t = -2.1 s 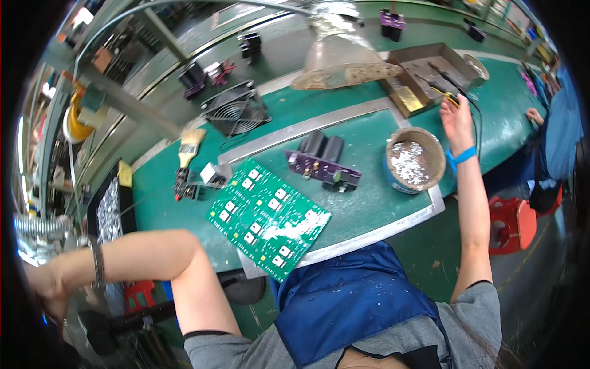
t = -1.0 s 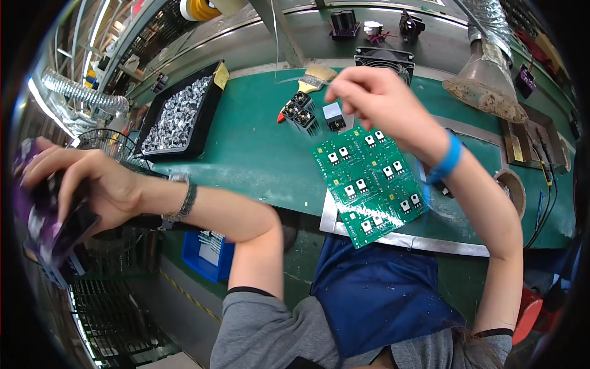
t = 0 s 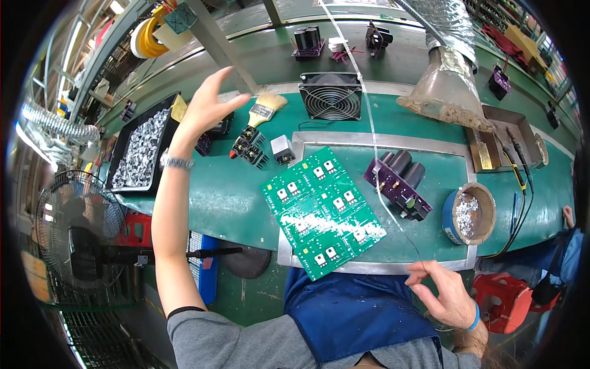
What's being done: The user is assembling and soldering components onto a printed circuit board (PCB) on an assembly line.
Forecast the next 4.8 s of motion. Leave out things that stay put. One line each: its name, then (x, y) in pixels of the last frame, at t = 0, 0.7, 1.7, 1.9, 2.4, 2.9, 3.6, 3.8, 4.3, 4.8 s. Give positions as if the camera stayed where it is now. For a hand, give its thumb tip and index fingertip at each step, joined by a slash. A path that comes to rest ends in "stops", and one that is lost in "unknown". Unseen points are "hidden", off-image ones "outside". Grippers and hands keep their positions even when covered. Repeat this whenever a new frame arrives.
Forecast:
solder wire: (376, 175) (338, 134) (340, 167) (339, 149) (298, 111) (290, 108) (285, 100) (286, 100) (345, 144) (366, 147)
purple board with black capacitors: (308, 42) (312, 50) (206, 131) stops
bunch of red wires with white component: (340, 51) (340, 51) (340, 51) (340, 51) (340, 51) (361, 53) (336, 50) (336, 51) (291, 45) (225, 124)
left hand: (240, 101)/(218, 73) (318, 44)/(302, 29) (178, 126)/(183, 110) (277, 63)/(280, 51) (383, 60)/(361, 41) (357, 58)/(349, 52) (334, 50)/(328, 47) (333, 52)/(327, 47) (290, 46)/(283, 46) (231, 120)/(222, 115)
right hand: (416, 286)/(413, 271) (428, 272)/(422, 274) (416, 291)/(411, 291) (423, 289)/(417, 289) (445, 274)/(440, 276) (446, 268)/(440, 268) (440, 269)/(435, 267) (441, 268)/(436, 267) (441, 271)/(435, 268) (436, 279)/(430, 274)

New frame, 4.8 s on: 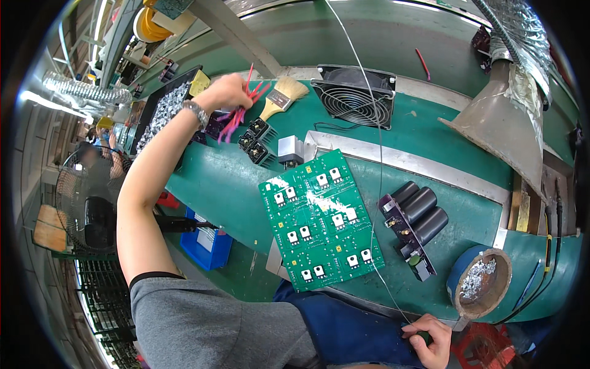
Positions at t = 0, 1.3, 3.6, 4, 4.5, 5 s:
solder wire: (381, 175) (392, 180) (234, 191) stops
bunch of red wires with white component: (240, 109) (238, 136) stops
purple board with small capacitors: hidden hidden outside (220, 259) (201, 186) (201, 186)
left hand: (249, 104)/(243, 96) (225, 107)/(220, 101) outside (228, 268)/(195, 242) (278, 258)/(276, 238) (269, 231)/(268, 203)
right hand: (413, 337)/(410, 329) (410, 355)/(402, 349) unknown

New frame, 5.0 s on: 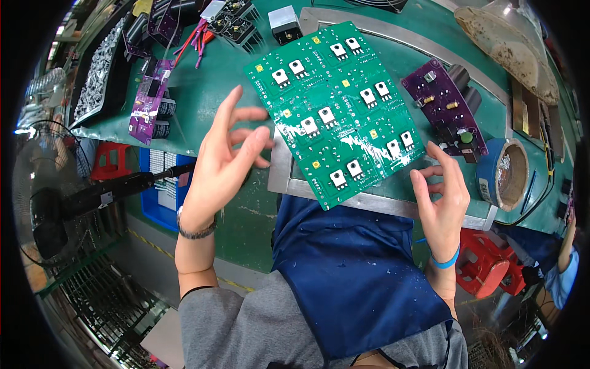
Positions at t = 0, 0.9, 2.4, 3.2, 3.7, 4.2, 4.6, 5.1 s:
green circuit board panel: (335, 113) (337, 150) (329, 184) (339, 170) (346, 158) (349, 155) (338, 172) (339, 175)
left hand: (266, 132)/(254, 97) (237, 127)/(235, 95) (212, 207)/(194, 153) (215, 192)/(203, 146) (235, 167)/(227, 130) (244, 161)/(239, 128) (250, 191)/(237, 149) (254, 201)/(233, 159)
right hand: (417, 172)/(432, 145) (432, 188)/(435, 160) (446, 221)/(452, 183) (442, 235)/(460, 194) (438, 237)/(463, 198) (445, 233)/(470, 195) (448, 195)/(447, 161) (447, 188)/(443, 155)

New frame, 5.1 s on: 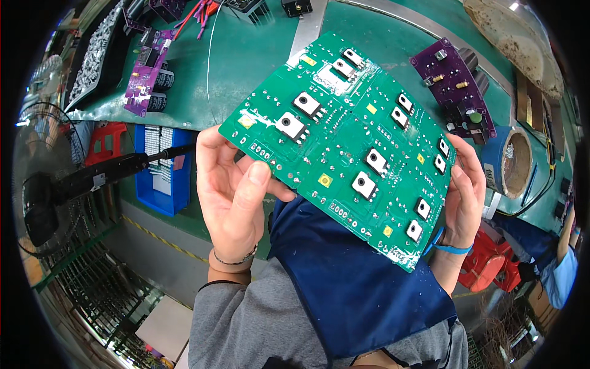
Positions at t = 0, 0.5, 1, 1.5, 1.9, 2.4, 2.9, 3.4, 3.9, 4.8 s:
green circuit board panel: (350, 143) (349, 148) (346, 148) (345, 150) (348, 147) (353, 153) (344, 150) (345, 154) (351, 155) (351, 131)
left hand: (259, 166)/(236, 122) (257, 167)/(235, 125) (248, 170)/(231, 125) (240, 158)/(223, 118) (259, 180)/(235, 122) (293, 219)/(232, 142) (266, 228)/(230, 152) (275, 231)/(236, 164) (301, 239)/(237, 169) (280, 104)/(274, 82)
right hand: (455, 168)/(451, 136) (457, 169)/(451, 139) (458, 172)/(453, 140) (458, 171)/(452, 140) (459, 169)/(451, 139) (455, 168)/(449, 138) (457, 172)/(452, 139) (455, 172)/(450, 138) (454, 168)/(446, 138) (435, 190)/(444, 161)

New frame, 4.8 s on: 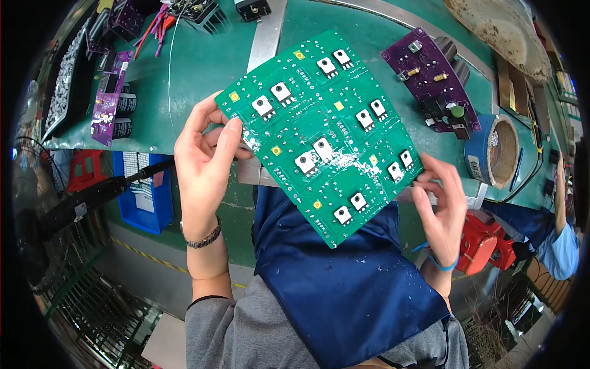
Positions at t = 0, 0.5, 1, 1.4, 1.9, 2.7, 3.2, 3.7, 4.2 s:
soldering iron with yellow tape: (536, 125) (536, 125) (548, 151) (561, 183) (442, 71) (405, 80) (402, 88) (415, 91) (513, 203)
solder wire: (169, 92) (169, 92) (172, 107) (157, 117) (305, 59) (298, 66) (301, 71) (264, 66) (126, 136)
left hand: (239, 119)/(233, 94) (186, 171)/(195, 138) (183, 176)/(184, 167) (197, 197)/(196, 191) (252, 95)/(267, 69) (263, 109)/(273, 87) (272, 111)/(281, 90) (224, 114)/(222, 95) (170, 115)/(169, 94)
right hand: (418, 190)/(425, 159) (540, 150)/(524, 131) (551, 161)/(548, 151) (559, 233)/(561, 194) (461, 175)/(470, 141) (427, 162)/(420, 128) (420, 163)/(412, 133) (432, 173)/(430, 143) (513, 217)/(521, 200)

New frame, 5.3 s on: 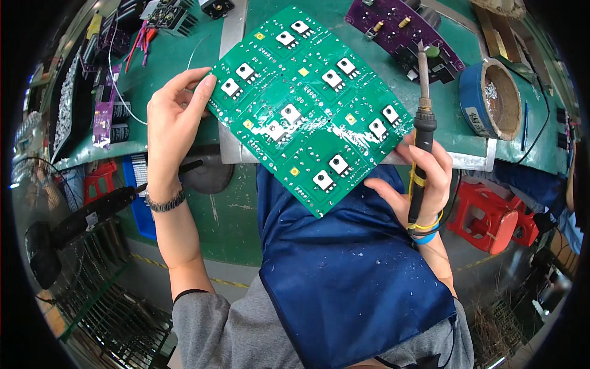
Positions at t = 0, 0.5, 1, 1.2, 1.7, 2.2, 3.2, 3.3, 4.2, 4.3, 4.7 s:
green circuit board panel: (309, 109) (313, 131) (319, 136) (323, 138) (329, 138) (328, 145) (326, 156) stops
soldering iron with yellow tape: (424, 134) (451, 142) (468, 145) (470, 147) (478, 151) (484, 150) (482, 149) (482, 150) (485, 155) stops
left hand: (212, 78)/(212, 73) (178, 116)/(194, 97) (176, 130)/(194, 109) (175, 128)/(196, 110) unknown
right hand: (370, 182)/(416, 148) (401, 192)/(452, 146) (421, 184)/(471, 142) (423, 185)/(474, 142) (429, 193)/(482, 149) (425, 196)/(484, 156) (429, 189)/(484, 156) (428, 191)/(484, 157) (422, 200)/(483, 165) (423, 202)/(485, 167) (418, 210)/(482, 171)

